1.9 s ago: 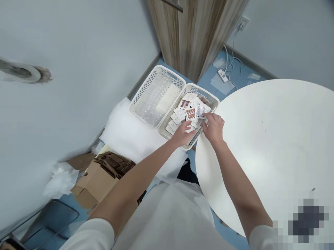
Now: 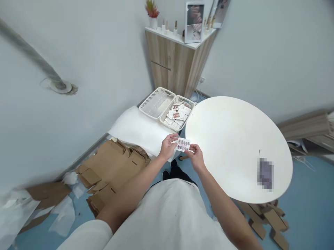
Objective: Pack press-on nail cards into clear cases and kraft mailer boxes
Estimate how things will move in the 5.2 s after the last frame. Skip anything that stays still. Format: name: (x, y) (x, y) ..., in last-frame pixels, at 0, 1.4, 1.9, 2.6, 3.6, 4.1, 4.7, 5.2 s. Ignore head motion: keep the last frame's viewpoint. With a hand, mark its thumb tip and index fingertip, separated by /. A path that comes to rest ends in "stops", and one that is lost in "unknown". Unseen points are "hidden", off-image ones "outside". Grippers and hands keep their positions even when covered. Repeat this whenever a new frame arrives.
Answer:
white card of purple press-on nails: (183, 144) (234, 165) (221, 156) (198, 145) (193, 143) (194, 143) (194, 140) (195, 136)
left hand: (177, 144)/(177, 136) (228, 163)/(226, 163) (217, 152)/(215, 150) (194, 143)/(193, 140) (190, 146)/(191, 138) (187, 152)/(189, 146) (188, 150)/(189, 143) (189, 146)/(190, 138)
right hand: (186, 150)/(190, 147) (243, 169)/(238, 164) (227, 154)/(224, 154) (200, 151)/(203, 144) (194, 150)/(197, 144) (190, 153)/(192, 149) (191, 151)/(192, 146) (192, 147)/(193, 142)

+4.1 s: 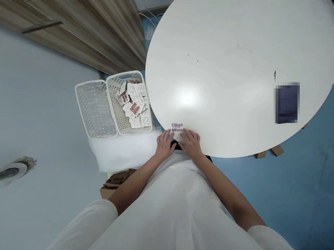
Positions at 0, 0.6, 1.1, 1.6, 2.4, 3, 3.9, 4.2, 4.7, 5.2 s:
white card of purple press-on nails: (177, 128) (176, 124) (174, 118) (171, 114) stops
left hand: (175, 144)/(175, 134) (176, 141)/(173, 130) (174, 135)/(171, 124) (173, 132)/(168, 119) (173, 132)/(167, 119) (167, 137)/(162, 127) (112, 135)/(108, 130) (113, 131)/(109, 125) stops
right hand: (180, 143)/(180, 135) (179, 140)/(178, 131) (178, 134)/(176, 125) (176, 129)/(174, 120) (176, 130)/(174, 120) (184, 133)/(179, 126) (117, 126)/(113, 121) (114, 123)/(109, 117) (114, 122)/(112, 116) unknown

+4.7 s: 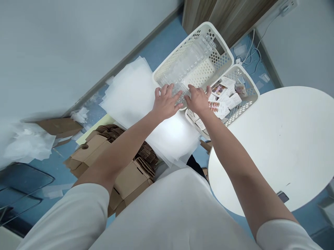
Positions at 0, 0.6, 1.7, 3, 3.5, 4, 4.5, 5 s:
clear hinged plastic case: (180, 91) (187, 93) (256, 226) (269, 220) (274, 222) stops
left hand: (183, 105)/(182, 92) (184, 104)/(181, 91) (257, 234)/(250, 216) (266, 223)/(263, 215) (271, 233)/(270, 216) (276, 225)/(268, 212) (268, 221)/(265, 204) (257, 228)/(282, 213)

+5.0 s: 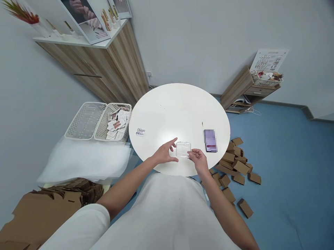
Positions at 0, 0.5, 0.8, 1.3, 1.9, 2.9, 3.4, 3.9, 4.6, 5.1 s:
clear hinged plastic case: (183, 149) (181, 151) (180, 152) (180, 150) (182, 150) (173, 155) (170, 151) (173, 145) (175, 137) (175, 138)
left hand: (178, 162)/(177, 138) (176, 161)/(179, 143) (176, 163)/(178, 144) (177, 161)/(177, 143) (176, 158)/(176, 143) (164, 166)/(167, 158) (165, 159)/(166, 153) (167, 155)/(167, 150) (169, 150)/(169, 144) (169, 150)/(169, 144)
right hand: (190, 153)/(192, 151) (187, 160)/(189, 147) (184, 164)/(183, 149) (184, 161)/(183, 149) (184, 160)/(184, 147) (178, 152)/(177, 150) (174, 161)/(178, 154) (176, 156)/(179, 150) (178, 149)/(179, 143) (178, 149)/(180, 144)

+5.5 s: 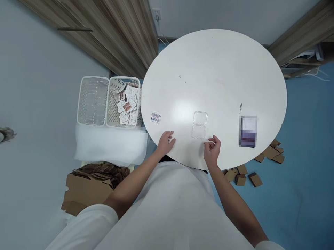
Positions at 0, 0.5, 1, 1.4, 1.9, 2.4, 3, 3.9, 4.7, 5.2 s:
white card of purple press-on nails: (156, 117) (155, 117) (157, 119) (162, 123) (193, 134) (198, 131) (198, 131) (198, 132) (198, 134) (198, 137)
left hand: (174, 139)/(174, 132) (152, 124)/(153, 112) (152, 124)/(154, 114) (157, 129)/(158, 117) (187, 139)/(190, 128) (193, 138)/(196, 127) (193, 138)/(196, 127) (192, 136)/(189, 128) (191, 135)/(191, 131) (191, 134)/(191, 132)
right hand: (206, 143)/(212, 136) (162, 127)/(164, 116) (161, 125)/(163, 115) (165, 129)/(166, 117) (197, 141)/(198, 128) (203, 139)/(203, 127) (202, 139)/(203, 127) (204, 137)/(208, 127) (205, 137)/(204, 130) (210, 132)/(204, 131)

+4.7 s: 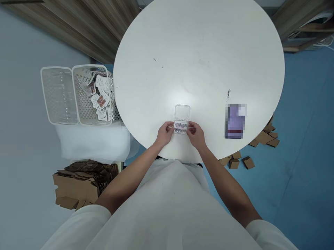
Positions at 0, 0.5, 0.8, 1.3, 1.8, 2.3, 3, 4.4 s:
white card of purple press-on nails: (181, 127) (178, 132) (167, 141) (151, 155) (148, 156) (152, 153) (151, 143) (128, 110)
clear hinged plastic case: (182, 120) (179, 125) (168, 135) (150, 152) (146, 156) (150, 153) (150, 145) (125, 109)
left hand: (173, 128)/(174, 124) (170, 129)/(171, 127) (160, 139)/(162, 134) (143, 150)/(150, 144) (140, 153)/(145, 147) (142, 156)/(148, 146) (143, 150)/(145, 139) (125, 117)/(124, 110)
right hand: (188, 131)/(188, 122) (190, 127)/(186, 124) (178, 134)/(177, 127) (161, 151)/(161, 143) (156, 158)/(158, 147) (156, 160)/(165, 147) (156, 150)/(164, 140) (132, 119)/(138, 106)

